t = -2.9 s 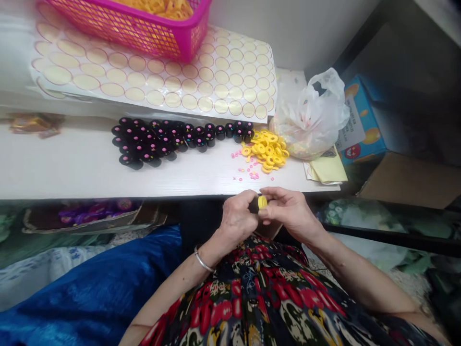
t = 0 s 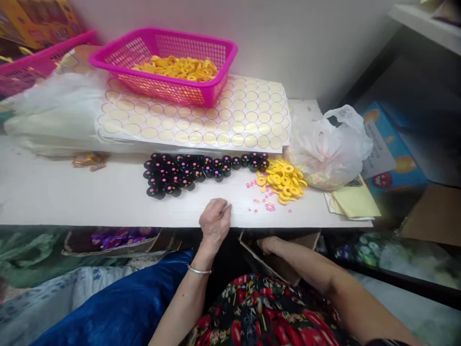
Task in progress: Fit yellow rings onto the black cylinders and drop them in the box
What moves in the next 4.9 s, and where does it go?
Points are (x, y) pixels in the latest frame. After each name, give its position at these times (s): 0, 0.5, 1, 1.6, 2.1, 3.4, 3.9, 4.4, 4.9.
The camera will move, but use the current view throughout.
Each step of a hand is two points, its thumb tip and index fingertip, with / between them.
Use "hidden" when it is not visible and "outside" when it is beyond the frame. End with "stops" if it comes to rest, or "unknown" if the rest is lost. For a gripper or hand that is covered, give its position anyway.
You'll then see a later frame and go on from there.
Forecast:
left hand: (229, 206)/(229, 205) (253, 211)/(254, 209) (258, 208)/(257, 207) (250, 174)/(252, 170) (256, 167)/(255, 165) (246, 202)/(247, 197) (243, 202)/(249, 195) (247, 190)/(249, 191) (245, 189)/(248, 192)

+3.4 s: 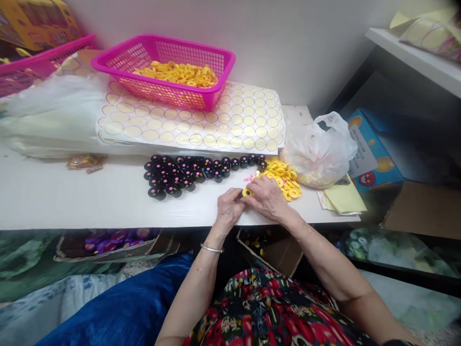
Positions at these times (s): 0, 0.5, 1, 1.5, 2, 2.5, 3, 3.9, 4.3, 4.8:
black cylinder: (245, 196) hidden hidden hidden (247, 197) (267, 226) (272, 233) hidden hidden hidden
yellow ring: (246, 192) (244, 194) (247, 193) (245, 196) (251, 194) (269, 225) (275, 232) hidden hidden hidden
black cylinder: (218, 177) (218, 177) (218, 177) (218, 177) (218, 177) (218, 177) (218, 177) (216, 175) (232, 186) (251, 193)
left hand: (245, 201)/(246, 197) (242, 201)/(248, 195) (246, 190)/(248, 191) (245, 189)/(247, 192) (259, 202)/(255, 193) (272, 231)/(277, 221) (278, 238)/(278, 241) (227, 177)/(219, 185) (238, 187)/(234, 189) (248, 197)/(248, 187)
right hand: (244, 198)/(251, 194) (244, 197)/(248, 195) (242, 196)/(247, 194) (245, 197)/(247, 195) (261, 198)/(256, 192) (283, 242)/(265, 212) (273, 246)/(265, 228) unknown

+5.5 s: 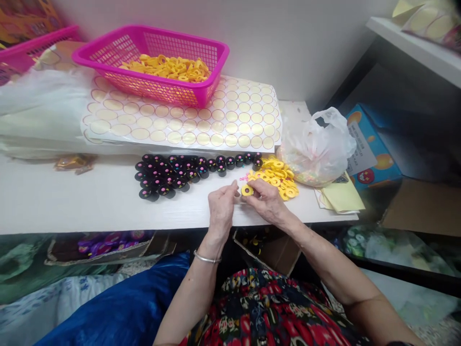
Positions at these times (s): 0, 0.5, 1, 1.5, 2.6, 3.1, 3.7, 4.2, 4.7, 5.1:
left hand: (239, 184)/(241, 192) (246, 189)/(248, 193) (244, 189)/(248, 191) (242, 189)/(246, 192) (244, 187)/(246, 190) (243, 185)/(247, 191) (245, 184)/(246, 190) (247, 183)/(245, 193) (247, 182)/(247, 192) (259, 206)/(254, 193)
right hand: (245, 197)/(244, 192) (246, 196)/(245, 193) (245, 197)/(245, 193) (243, 196)/(243, 191) (244, 186)/(244, 188) (244, 186)/(245, 191) (246, 185)/(245, 188) (245, 186)/(247, 190) (250, 182)/(247, 190) (250, 198)/(252, 197)

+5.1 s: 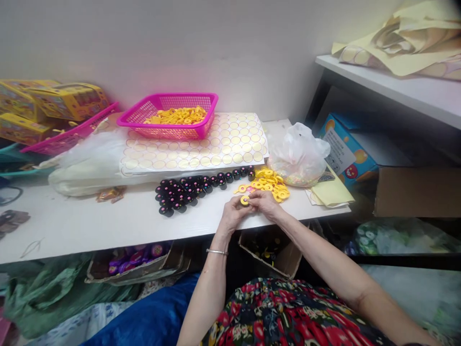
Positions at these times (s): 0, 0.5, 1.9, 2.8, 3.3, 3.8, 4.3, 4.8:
black cylinder: (244, 203) hidden (265, 231) hidden hidden hidden hidden hidden
yellow ring: (245, 200) (246, 198) (267, 229) hidden hidden hidden hidden hidden
black cylinder: (223, 185) (223, 185) (223, 185) (223, 185) (223, 187) (235, 200) stops
yellow ring: hidden hidden (242, 189) (242, 189) (242, 189) (237, 189) (230, 196) (232, 196)
left hand: (253, 207)/(250, 198) (244, 196)/(246, 201) (269, 232)/(271, 225) (225, 197)/(222, 193) (226, 188)/(224, 194) (239, 204)/(235, 198) (229, 194)/(227, 195) (230, 194)/(228, 195)
right hand: (245, 201)/(248, 201) (241, 203)/(245, 204) (266, 239)/(255, 219) (266, 254)/(264, 247) (264, 257)/(262, 255) (245, 190)/(242, 191) (229, 200)/(230, 197) (231, 201)/(232, 199)

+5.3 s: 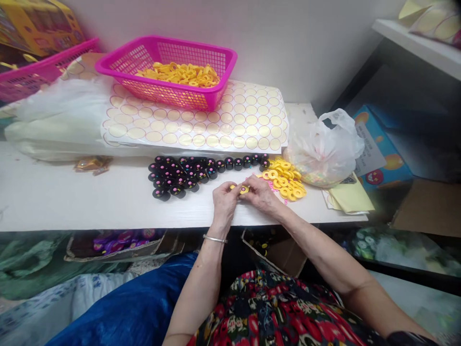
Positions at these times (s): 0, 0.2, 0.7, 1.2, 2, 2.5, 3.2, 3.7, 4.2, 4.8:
black cylinder: (243, 193) (243, 195) (244, 195) (244, 196) (252, 207) (264, 232) (266, 239) hidden hidden hidden
yellow ring: (244, 189) (243, 193) (244, 192) (243, 193) (253, 203) (265, 230) (269, 237) hidden hidden hidden
black cylinder: hidden hidden hidden hidden (257, 161) (257, 161) (257, 161) (257, 161) (252, 172) (247, 185)
left hand: (243, 185)/(239, 188) (244, 184)/(239, 187) (243, 184)/(237, 186) (245, 181)/(239, 188) (261, 213)/(253, 201) (268, 246)/(271, 228) (275, 251)/(278, 239) (233, 187)/(234, 181) (250, 165)/(248, 163) (248, 188)/(246, 180)
right hand: (241, 195)/(242, 191) (244, 185)/(242, 190) (243, 182)/(243, 188) (243, 187)/(239, 188) (260, 191)/(258, 203) (260, 200)/(255, 219) (273, 250)/(257, 235) (271, 257)/(262, 249) (241, 244)/(247, 247) (304, 196)/(298, 196)

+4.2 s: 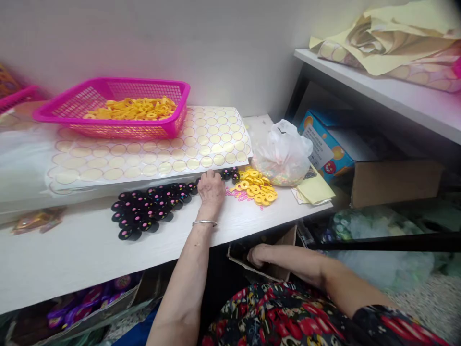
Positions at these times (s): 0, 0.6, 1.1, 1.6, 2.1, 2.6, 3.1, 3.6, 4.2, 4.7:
black cylinder: (224, 189) (221, 203) (219, 207) (217, 212) (219, 211) (221, 212) (221, 213) (221, 214) (227, 222) (237, 233)
yellow ring: hidden hidden (235, 208) (220, 207) (220, 207) (222, 209) (222, 210) (222, 210) (228, 217) (238, 229)
left hand: (222, 182)/(220, 181) (224, 206)/(221, 197) (225, 208)/(226, 206) (219, 212)/(217, 210) (220, 209)/(220, 208) (221, 205)/(224, 206) (220, 203)/(221, 204) (222, 202)/(217, 207) (239, 223)/(231, 214) (248, 241)/(242, 224)
right hand: (229, 265)/(236, 266) (276, 200)/(272, 201) (239, 202)/(238, 198) (220, 214)/(219, 207) (221, 211)/(221, 208) (221, 199)/(223, 208) (219, 201)/(222, 206) (219, 205)/(220, 206) (234, 211)/(236, 216) (241, 211)/(234, 223)

